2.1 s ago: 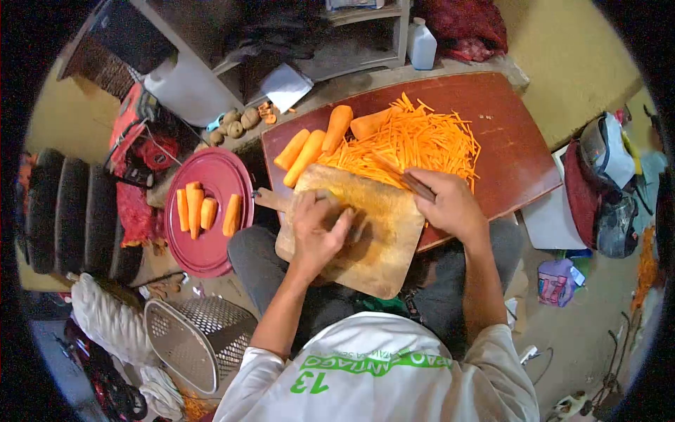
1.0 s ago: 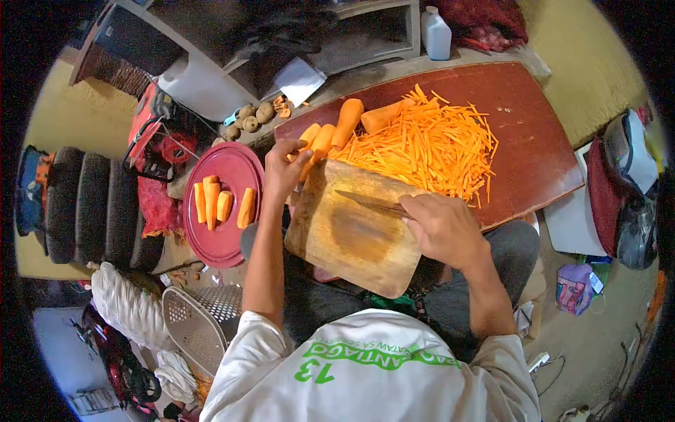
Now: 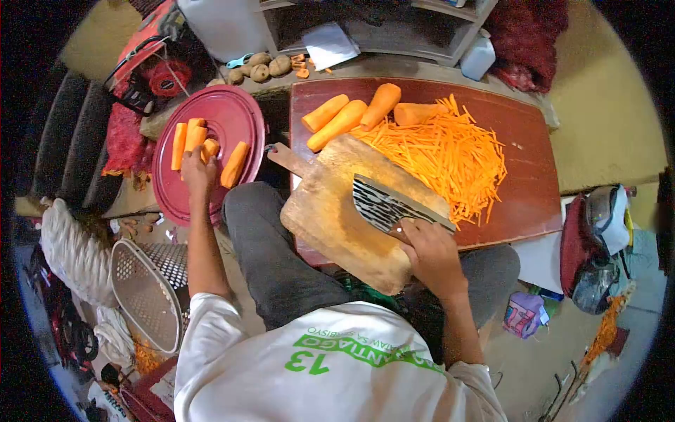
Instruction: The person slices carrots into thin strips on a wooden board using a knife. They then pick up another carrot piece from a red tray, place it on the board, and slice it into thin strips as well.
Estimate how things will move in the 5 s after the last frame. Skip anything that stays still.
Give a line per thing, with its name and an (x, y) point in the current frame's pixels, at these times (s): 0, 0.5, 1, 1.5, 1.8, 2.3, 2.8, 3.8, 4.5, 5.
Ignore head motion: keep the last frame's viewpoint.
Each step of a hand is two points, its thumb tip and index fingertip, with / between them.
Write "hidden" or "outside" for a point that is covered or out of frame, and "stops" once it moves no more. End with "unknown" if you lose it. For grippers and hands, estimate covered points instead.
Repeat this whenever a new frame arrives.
thick peeled carrot piece: (210, 150) (210, 150) (210, 150) (210, 150) (205, 155) (192, 162) (184, 158) (339, 210) (343, 198) (338, 199)
left hand: (211, 157)/(201, 144) (209, 158)/(202, 140) (218, 158)/(213, 138) (218, 156)/(212, 136) (214, 162)/(203, 145) (205, 163)/(186, 152) (199, 153)/(172, 145) (325, 219)/(305, 201) (340, 205)/(314, 189) (341, 208)/(318, 192)
right hand: (405, 247)/(405, 223) (481, 361)/(495, 340) outside unknown

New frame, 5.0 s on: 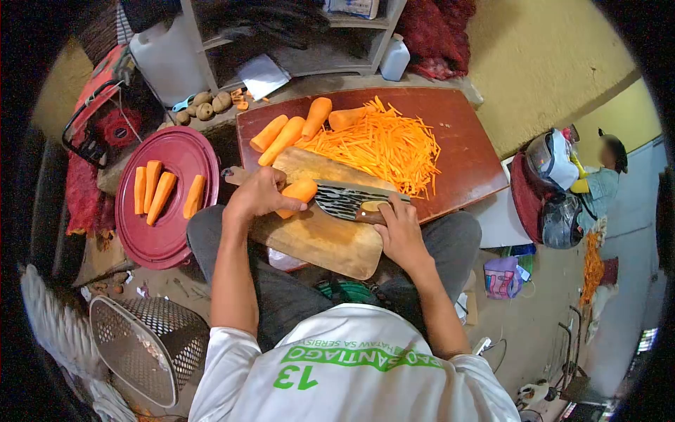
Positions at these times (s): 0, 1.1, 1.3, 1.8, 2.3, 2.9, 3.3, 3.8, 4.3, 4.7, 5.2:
cleaver knife with striped blade and wooden handle: (359, 203) (359, 203) (359, 203) (359, 203) (359, 203) (359, 203) (357, 201) (368, 228) (381, 234) (339, 204) (333, 205)
thick peeled carrot piece: (296, 196) (292, 193) (291, 193) (292, 193) (291, 193) (291, 192) (293, 192) (308, 202) (316, 197) stops
left hand: (300, 208)/(277, 199) (300, 196)/(273, 193) (301, 193)/(272, 193) (300, 188)/(276, 192) (301, 187)/(277, 188) (302, 187)/(276, 191) (301, 203)/(273, 195) (313, 222)/(298, 189) (318, 219)/(297, 191) stops
right hand: (376, 229)/(381, 206) (376, 227)/(378, 202) (377, 226)/(378, 202) (377, 224)/(379, 201) (379, 225)/(379, 201) (377, 227)/(379, 203) (375, 228)/(376, 207) (387, 263)/(384, 248) (396, 263)/(397, 235) (353, 235)/(351, 202) (347, 231)/(344, 200)

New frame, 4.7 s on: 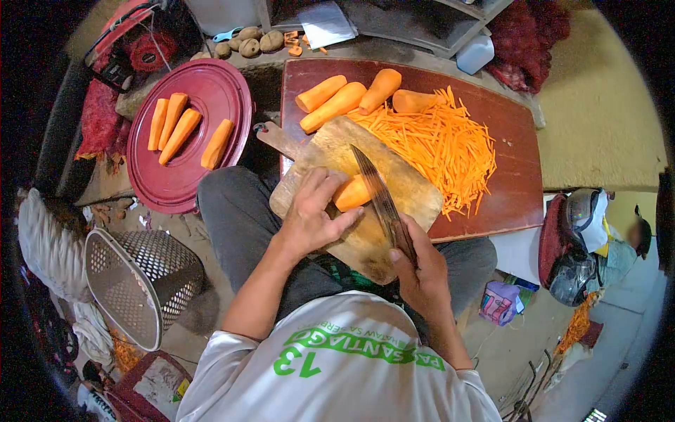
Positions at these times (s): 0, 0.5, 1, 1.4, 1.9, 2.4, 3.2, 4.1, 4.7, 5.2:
cleaver knife with striped blade and wooden handle: (384, 206) (377, 203) (385, 222) (378, 205) (366, 178) (369, 206) (407, 139) (409, 177) (392, 239) (381, 240)
thick peeled carrot piece: (356, 191) (358, 188) (356, 187) (354, 186) (351, 185) (349, 191) (346, 199) (350, 201) (359, 207) (359, 205)
short peeled carrot chunk: hidden hidden hidden hidden hidden (383, 191) (399, 154) (398, 135) stops
left hand: (355, 210)/(344, 181) (354, 209)/(345, 180) (392, 191)/(391, 163) (397, 165)/(377, 168) (382, 139)/(371, 144) (377, 176)/(368, 176) (352, 214)/(343, 178) (347, 216)/(347, 185) (361, 222)/(361, 205) (351, 227)/(362, 209)
right hand: (391, 251)/(401, 213) (385, 242)/(392, 206) (382, 239)/(390, 210) (377, 226)/(385, 197) (368, 202)/(373, 180) (368, 228)/(375, 207) (426, 163)/(416, 149) (419, 210)/(422, 190) (403, 271)/(404, 243) (396, 287)/(405, 247)

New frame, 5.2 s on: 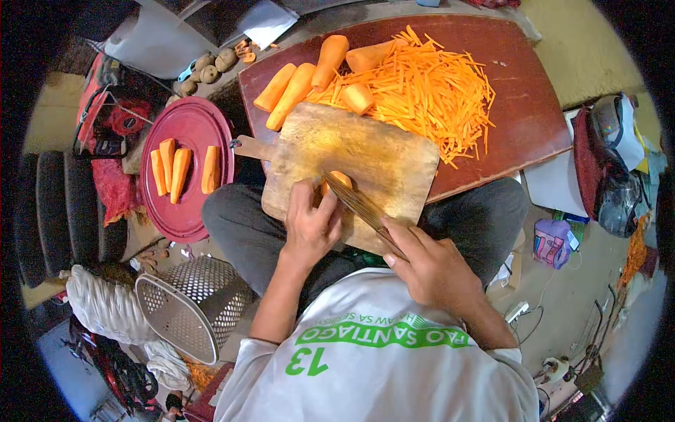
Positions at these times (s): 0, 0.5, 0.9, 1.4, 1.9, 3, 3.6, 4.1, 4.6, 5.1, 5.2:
cleaver knife with striped blade and wooden handle: (365, 214) (364, 209) (357, 185) (361, 206) (341, 182) (339, 182) (353, 198) (345, 198) (344, 194) (354, 210) (348, 206)
right hand: (389, 262)/(387, 217) (392, 253)/(388, 222) (374, 220)/(368, 186) (388, 248)/(385, 217) (364, 219)/(357, 188) (359, 213)/(356, 187) (374, 236)/(373, 202) (369, 232)/(365, 203) (363, 227)/(359, 197) (376, 248)/(375, 218) (371, 242)/(369, 211)

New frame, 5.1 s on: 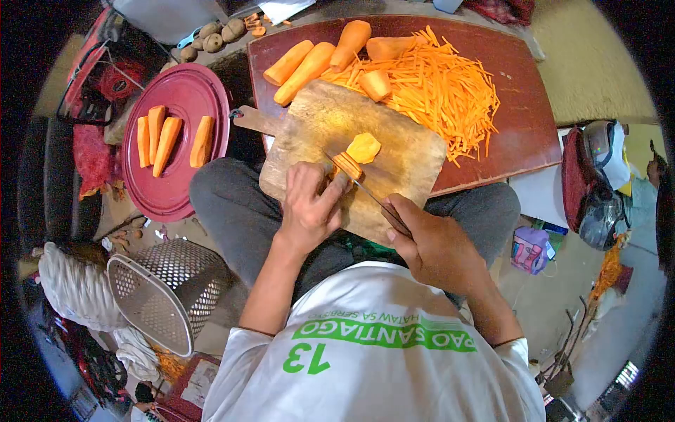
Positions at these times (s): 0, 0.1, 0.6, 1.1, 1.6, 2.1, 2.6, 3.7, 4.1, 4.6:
cleaver knife with striped blade and wooden handle: (369, 194) (363, 189) (355, 168) (365, 193) (346, 171) (362, 193) (342, 178) (347, 188) (345, 178) (349, 193)
left hand: (337, 200)/(346, 175) (338, 200)/(347, 174) (336, 197)/(343, 176) (331, 203)/(343, 177) (333, 201)/(342, 176) (332, 203)/(341, 178) (335, 202)/(341, 181) (333, 203)/(337, 180) stops
right hand: (390, 235)/(390, 204) (385, 228)/(384, 197) (374, 200)/(371, 174) (392, 237)/(391, 210) (366, 204)/(364, 178) (382, 234)/(381, 201) (365, 215)/(365, 185) (368, 220)/(368, 193) (368, 214)/(366, 188) (372, 230)/(377, 209)

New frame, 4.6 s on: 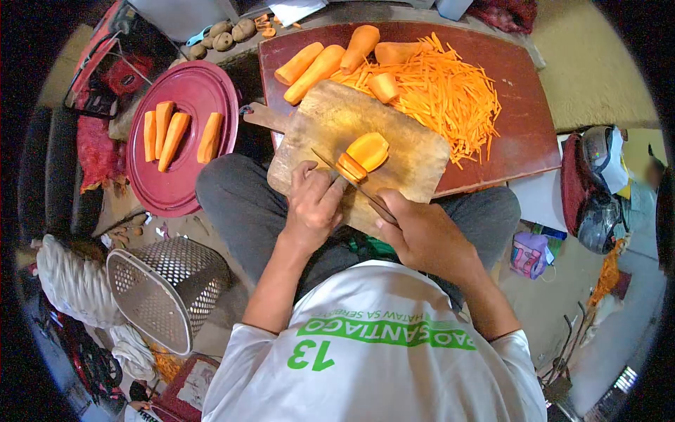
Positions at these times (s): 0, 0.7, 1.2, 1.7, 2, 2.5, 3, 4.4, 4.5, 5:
cleaver knife with striped blade and wooden handle: (359, 189) (359, 178) (355, 183) (364, 169) (416, 165) (406, 187) (419, 181) (423, 177) (417, 188) (439, 174)
thick peeled carrot piece: (360, 159) (362, 157) (361, 158) (366, 152) (365, 156) (370, 148) (381, 131) (374, 119) (372, 120) (379, 118)
left hand: (336, 200)/(344, 178) (335, 199)/(342, 178) (336, 201)/(343, 179) (335, 198)/(345, 178) (349, 186)/(347, 159) (362, 176)/(359, 139) (378, 155)/(371, 113) (347, 111)/(353, 85) (344, 111)/(349, 88) (382, 140)/(374, 99)
right hand: (380, 224)/(385, 205) (385, 213)/(382, 190) (379, 218)/(379, 196) (383, 200)/(385, 183) (428, 198)/(430, 186) (416, 196)/(413, 189) (430, 193)/(424, 190) (434, 216)/(437, 189) (428, 225)/(429, 198) (443, 196)/(441, 177)

